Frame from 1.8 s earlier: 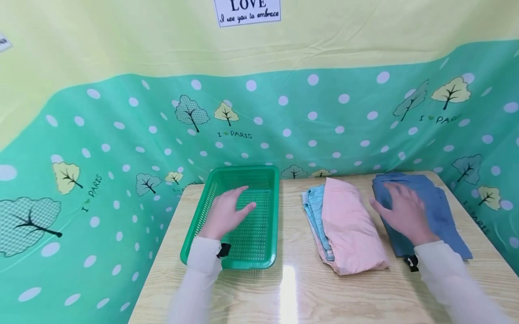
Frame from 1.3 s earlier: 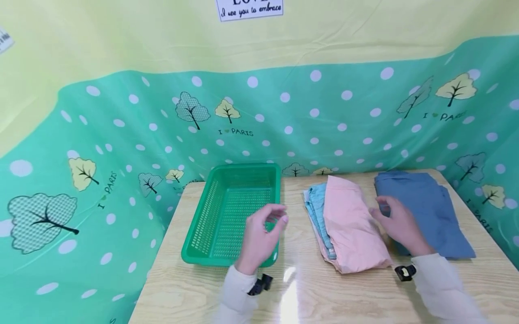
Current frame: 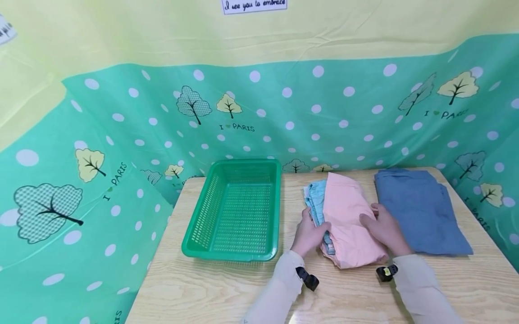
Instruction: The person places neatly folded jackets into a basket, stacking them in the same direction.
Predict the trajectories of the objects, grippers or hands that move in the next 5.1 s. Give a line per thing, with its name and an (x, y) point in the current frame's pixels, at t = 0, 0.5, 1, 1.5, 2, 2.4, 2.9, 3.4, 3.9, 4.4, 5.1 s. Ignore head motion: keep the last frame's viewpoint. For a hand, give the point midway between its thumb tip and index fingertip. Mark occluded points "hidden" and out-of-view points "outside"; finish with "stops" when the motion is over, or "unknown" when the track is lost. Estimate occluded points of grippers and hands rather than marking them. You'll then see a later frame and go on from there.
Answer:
folded pink and light blue jacket: (346, 221) (346, 221) (344, 222) (344, 223) (342, 228) (342, 229) (342, 226) (342, 221) (333, 215) (320, 212) (295, 209)
left hand: (317, 214) (313, 216) (325, 219) (325, 216) (320, 218) (320, 217) (319, 212) (318, 206) (308, 199) (295, 196) (268, 194)
right hand: (368, 210) (365, 210) (361, 213) (356, 220) (355, 221) (353, 219) (353, 215) (354, 210) (346, 202) (333, 198) (309, 195)

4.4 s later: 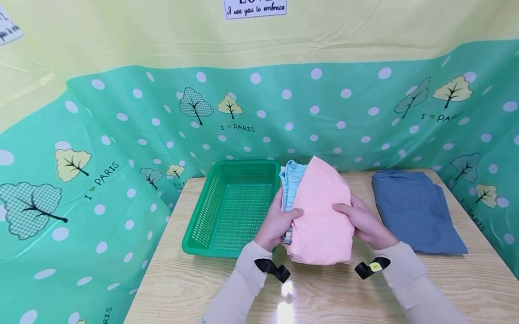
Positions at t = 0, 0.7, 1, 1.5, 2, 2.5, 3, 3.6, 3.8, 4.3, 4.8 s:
folded pink and light blue jacket: (318, 211) (294, 208) (283, 205) (272, 200) (258, 195) (247, 196) (242, 198) (241, 199) (242, 202) (240, 204) (240, 210)
left hand: (293, 195) (267, 192) (257, 190) (246, 186) (232, 183) (222, 185) (219, 187) (219, 189) (220, 192) (220, 196) (218, 200)
right hand: (331, 198) (307, 194) (296, 192) (286, 186) (273, 182) (262, 183) (256, 186) (255, 189) (255, 189) (256, 190) (256, 194)

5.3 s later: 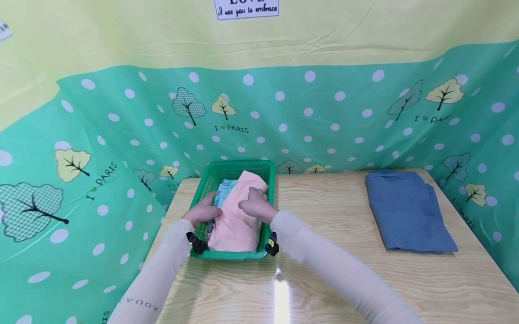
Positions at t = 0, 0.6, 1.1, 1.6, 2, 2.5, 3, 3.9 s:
left hand: (215, 203) (221, 212) (221, 210) (232, 199) (250, 189) (291, 189) (332, 201) (372, 213)
right hand: (242, 196) (238, 213) (237, 220) (261, 214) (310, 192) (368, 187) (399, 194) (429, 199)

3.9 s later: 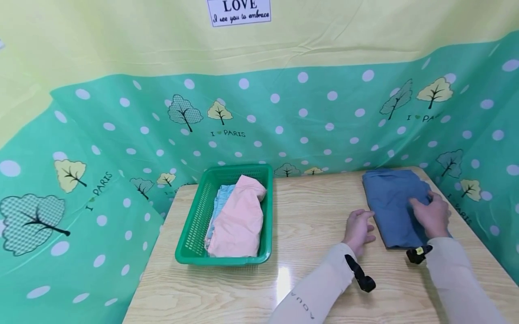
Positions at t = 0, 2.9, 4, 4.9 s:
folded dark blue jacket: (403, 208) (374, 213) (356, 201) (340, 198)
right hand: (425, 196) (396, 207) (376, 192) (357, 189)

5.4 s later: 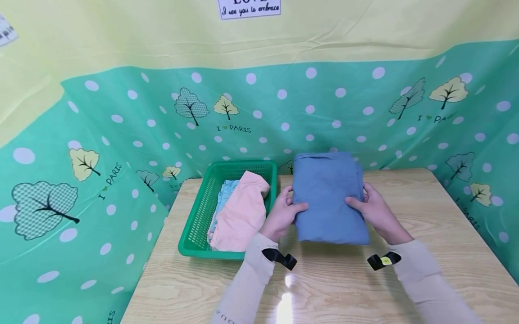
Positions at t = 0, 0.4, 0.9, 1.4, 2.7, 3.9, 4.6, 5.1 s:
folded dark blue jacket: (328, 198) (315, 198) (296, 199) (278, 198) (243, 201) (236, 209) stops
left hand: (302, 195) (287, 196) (268, 197) (251, 197) (218, 196) (209, 206) (218, 210) (224, 214)
right hand: (348, 189) (334, 190) (314, 189) (296, 191) (263, 195) (254, 204) (249, 212) (250, 215)

